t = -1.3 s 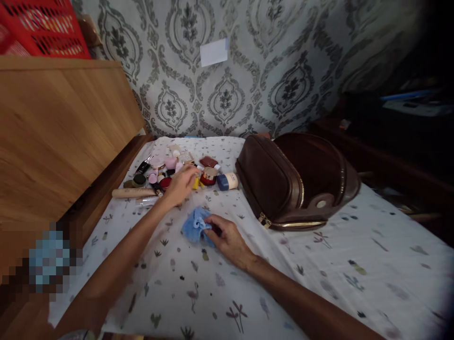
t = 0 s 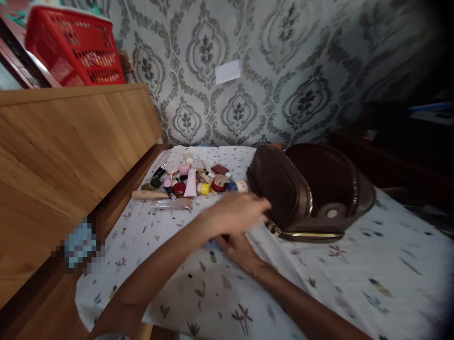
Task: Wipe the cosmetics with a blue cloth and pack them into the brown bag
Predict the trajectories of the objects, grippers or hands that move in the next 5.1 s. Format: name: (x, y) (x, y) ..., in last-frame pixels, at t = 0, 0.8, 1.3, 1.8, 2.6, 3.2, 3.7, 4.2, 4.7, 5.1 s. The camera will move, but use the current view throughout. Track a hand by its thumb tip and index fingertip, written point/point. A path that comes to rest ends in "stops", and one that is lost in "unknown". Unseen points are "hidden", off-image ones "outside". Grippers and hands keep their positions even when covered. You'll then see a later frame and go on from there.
blue cloth: (214, 242) (211, 243) (208, 245) (221, 224) (202, 204) (212, 199) (218, 203) (237, 211) (229, 207) (225, 208)
red jar with gold lid: (220, 183) (212, 210) (210, 221) (223, 231) (213, 225) (224, 215) (238, 218) (238, 228) (234, 225) (237, 223)
left hand: (239, 204)/(238, 196) (214, 215)/(209, 200) (200, 239)/(204, 218) (216, 229)/(214, 211) (203, 212)/(203, 212) (205, 203)/(211, 192) (217, 208)/(220, 201) (232, 219)/(233, 225) (227, 211)/(227, 217) (225, 213)/(227, 205)
right hand: (213, 228)/(209, 229) (220, 215)/(220, 202) (208, 229)/(212, 215) (211, 237)/(210, 226) (204, 242)/(209, 214) (215, 223)/(221, 210) (240, 221)/(238, 213) (228, 238)/(234, 208) (228, 239)/(236, 214) (232, 228)/(235, 214)

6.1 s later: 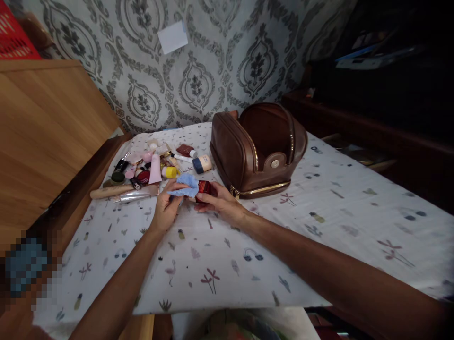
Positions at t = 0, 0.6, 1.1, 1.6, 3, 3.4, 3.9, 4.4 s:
blue cloth: (186, 185) (192, 193) (188, 193) (183, 187) (186, 194) (185, 196) stops
red jar with gold lid: (204, 191) (208, 187) (209, 184) (200, 198) (205, 194) (205, 195) (203, 192) (201, 199)
left hand: (185, 191)/(190, 192) (188, 199)/(198, 197) (182, 201)/(193, 195) (179, 194)/(191, 189) (187, 194)/(189, 188) stops
right hand: (193, 193)/(200, 188) (207, 177)/(199, 183) (213, 171)/(201, 186) (197, 190)/(196, 186) (196, 206)/(200, 183) (197, 208)/(201, 172) (196, 203)/(202, 181) (199, 210)/(195, 193)

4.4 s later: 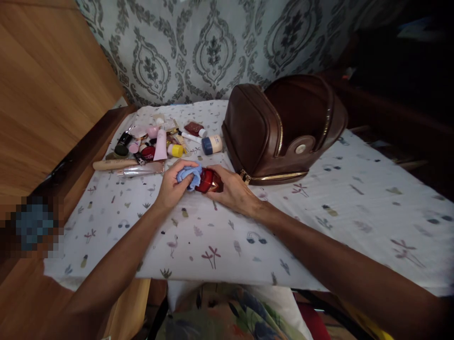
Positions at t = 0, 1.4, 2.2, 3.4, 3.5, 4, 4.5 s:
blue cloth: (190, 176) (190, 176) (191, 175) (200, 178) (199, 179) (189, 174) (204, 177)
red jar with gold lid: (209, 180) (210, 175) (207, 176) (214, 166) (214, 167) (211, 172) (214, 166)
left hand: (193, 175)/(198, 168) (191, 178)/(200, 177) (191, 178)/(200, 180) (199, 181)/(208, 186) (198, 179)/(207, 185) (187, 175)/(196, 173) (203, 184)/(212, 188)
right hand: (206, 191)/(203, 173) (204, 184)/(206, 165) (206, 175)/(207, 165) (218, 156)/(217, 164) (218, 157)/(214, 165) (217, 161)/(205, 171) (221, 165)/(216, 167)

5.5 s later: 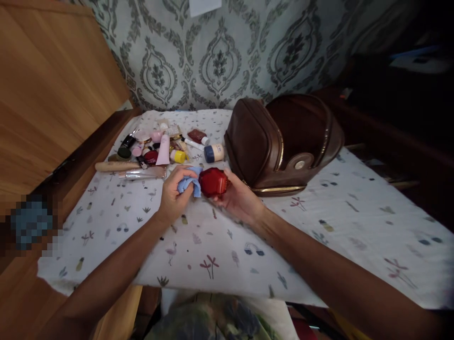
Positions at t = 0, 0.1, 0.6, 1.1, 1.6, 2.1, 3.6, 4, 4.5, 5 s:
blue cloth: (189, 183) (189, 181) (194, 179) (191, 185) (195, 187) (201, 187) (206, 183) (240, 155) (280, 134) (262, 149)
red jar with gold lid: (213, 183) (210, 183) (212, 172) (208, 185) (210, 184) (214, 188) (222, 166) (271, 130) (321, 99) (329, 78)
left hand: (189, 182)/(196, 179) (189, 181)/(194, 177) (198, 183)/(197, 167) (206, 184)/(206, 170) (206, 182)/(203, 172) (211, 193)/(207, 174) (208, 149)/(215, 163) (246, 110)/(247, 139) (301, 84)/(286, 116) (273, 145)/(285, 130)
right hand: (220, 165)/(211, 176) (218, 169)/(212, 175) (210, 181)/(222, 165) (205, 194)/(207, 167) (201, 195)/(206, 171) (211, 197)/(207, 173) (213, 178)/(227, 147) (256, 148)/(280, 102) (315, 114)/(325, 86) (330, 64)/(321, 73)

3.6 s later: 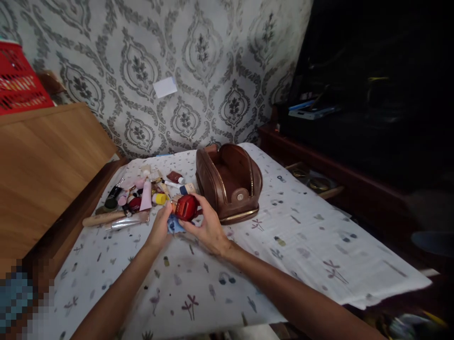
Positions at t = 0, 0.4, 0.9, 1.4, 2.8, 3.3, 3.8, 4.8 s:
blue cloth: (175, 224) (190, 201) (211, 184) (207, 193) (206, 195) (205, 196) (203, 196) (152, 200)
red jar with gold lid: (185, 208) (202, 185) (224, 164) (229, 149) hidden hidden hidden hidden
left hand: (170, 198)/(182, 205) (185, 174)/(196, 187) (210, 158)/(215, 170) (213, 189)/(219, 178) (210, 192)/(216, 179) (210, 193)/(216, 180) (206, 194)/(213, 179) (149, 194)/(142, 188)
right hand: (180, 219)/(187, 192) (196, 197)/(205, 167) (221, 174)/(229, 153) (227, 144)/(227, 145) unknown

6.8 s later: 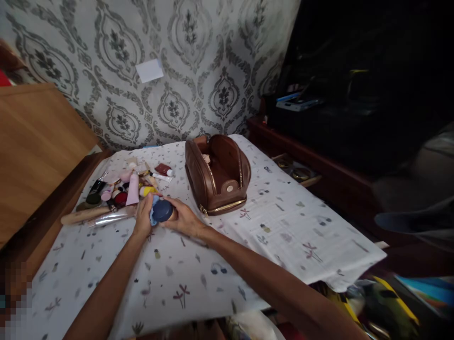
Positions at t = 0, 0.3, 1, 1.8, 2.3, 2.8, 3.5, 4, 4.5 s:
blue cloth: hidden (152, 204) (151, 205) (160, 201) (155, 210) (158, 211) (159, 213) (156, 210) (157, 209)
cream bottle with navy cap: (164, 211) (166, 210) (165, 211) (164, 213) (168, 205) stops
right hand: (159, 225)/(160, 198) (164, 220)/(165, 204) (163, 220)/(167, 204) (164, 222)/(164, 203) (168, 201)/(170, 199) (172, 193)/(174, 204) (163, 211)/(166, 191) (170, 195)/(173, 204) (171, 195)/(174, 201)

